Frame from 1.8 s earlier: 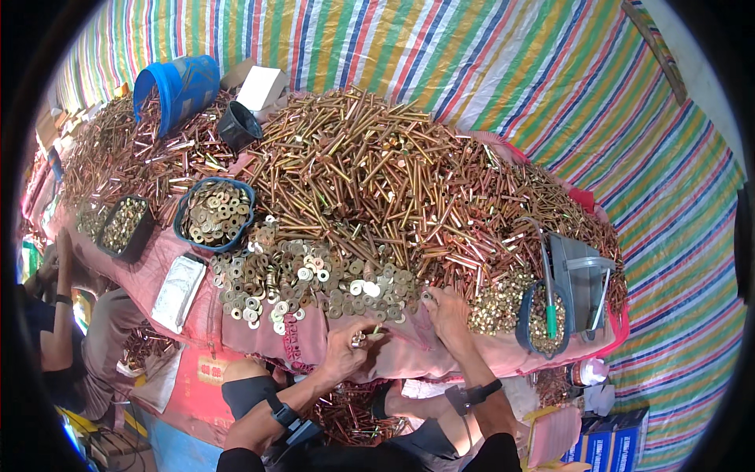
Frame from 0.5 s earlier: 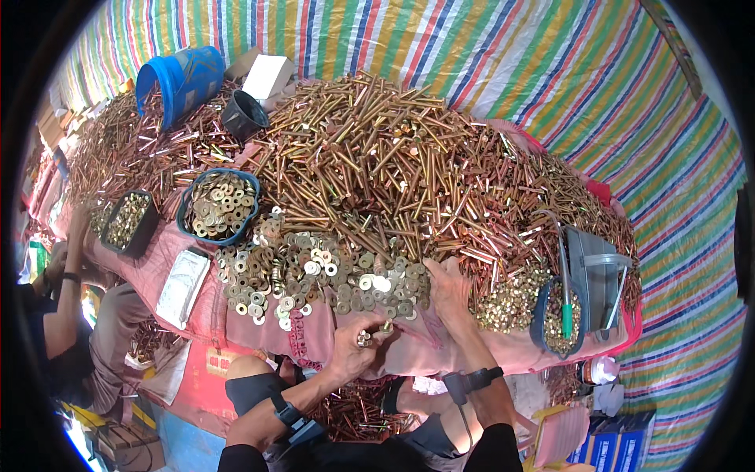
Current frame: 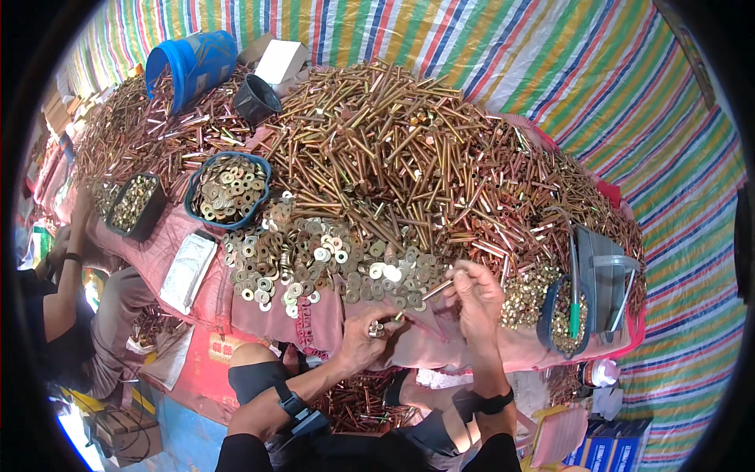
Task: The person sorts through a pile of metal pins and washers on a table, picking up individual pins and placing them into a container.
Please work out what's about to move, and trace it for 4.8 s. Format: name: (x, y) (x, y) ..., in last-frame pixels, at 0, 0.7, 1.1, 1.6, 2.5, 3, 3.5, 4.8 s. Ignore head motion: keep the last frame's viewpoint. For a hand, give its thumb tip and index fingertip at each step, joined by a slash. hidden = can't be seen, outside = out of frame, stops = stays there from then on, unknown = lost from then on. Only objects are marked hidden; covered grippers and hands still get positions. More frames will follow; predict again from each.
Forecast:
copper-colored metal sleeve: (438, 289) (405, 312) hidden hidden hidden hidden hidden hidden
left hand: (392, 331)/(397, 310) (396, 327)/(395, 308) (392, 318)/(393, 305) (391, 322)/(391, 308) (385, 331)/(396, 308) (384, 336)/(397, 312) (385, 335)/(399, 313) (374, 319)/(385, 292)
right hand: (458, 274)/(456, 263) (400, 316)/(403, 299) (469, 287)/(472, 281) (449, 289)/(453, 281) (404, 315)/(401, 300) (399, 324)/(404, 312) (396, 324)/(404, 314) (402, 279)/(397, 275)

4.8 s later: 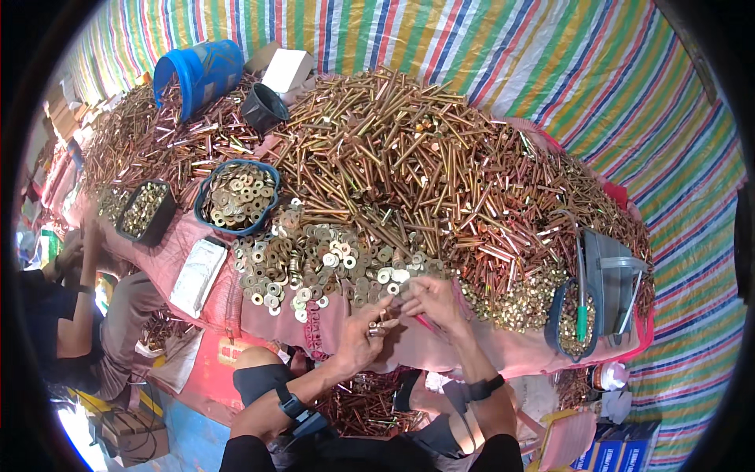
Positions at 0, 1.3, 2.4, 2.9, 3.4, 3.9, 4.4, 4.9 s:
bunch of metal bolts: (376, 328) (375, 316) (390, 325) (391, 324) (377, 319) (380, 319) (386, 323) (388, 323)
brass-colored metal sleeve: hidden hidden hidden (464, 263) (470, 274) (461, 281) (450, 289) (439, 296)
left hand: (382, 324)/(393, 297) (391, 306)/(395, 289) (393, 324)/(410, 306) (393, 323)/(408, 302) (393, 313)/(399, 296) (394, 316)/(400, 297) (391, 319)/(404, 299) (392, 322)/(406, 301)
right hand: (410, 284)/(405, 280) (473, 259)/(429, 270) (457, 255)/(450, 244) (464, 263)/(472, 253) (466, 275)/(462, 268) (425, 302)/(428, 290) (421, 292)/(420, 291) (459, 266)/(435, 261)

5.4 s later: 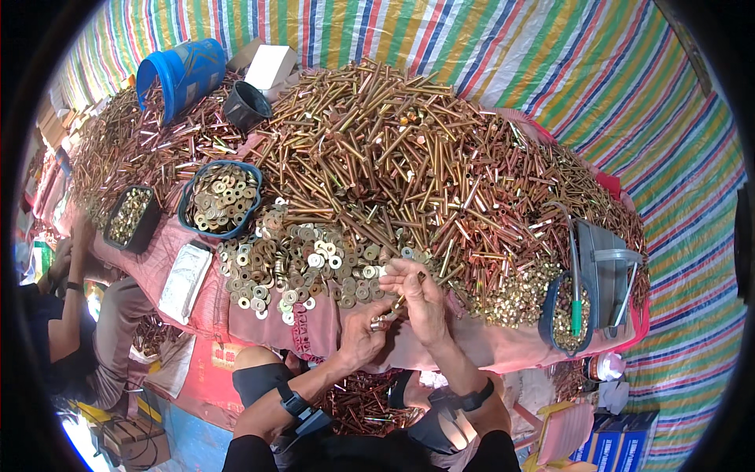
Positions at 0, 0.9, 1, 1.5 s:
right hand: (413, 275)/(393, 262) (456, 316)/(466, 320) (455, 317)/(466, 321) (430, 304)/(426, 298)

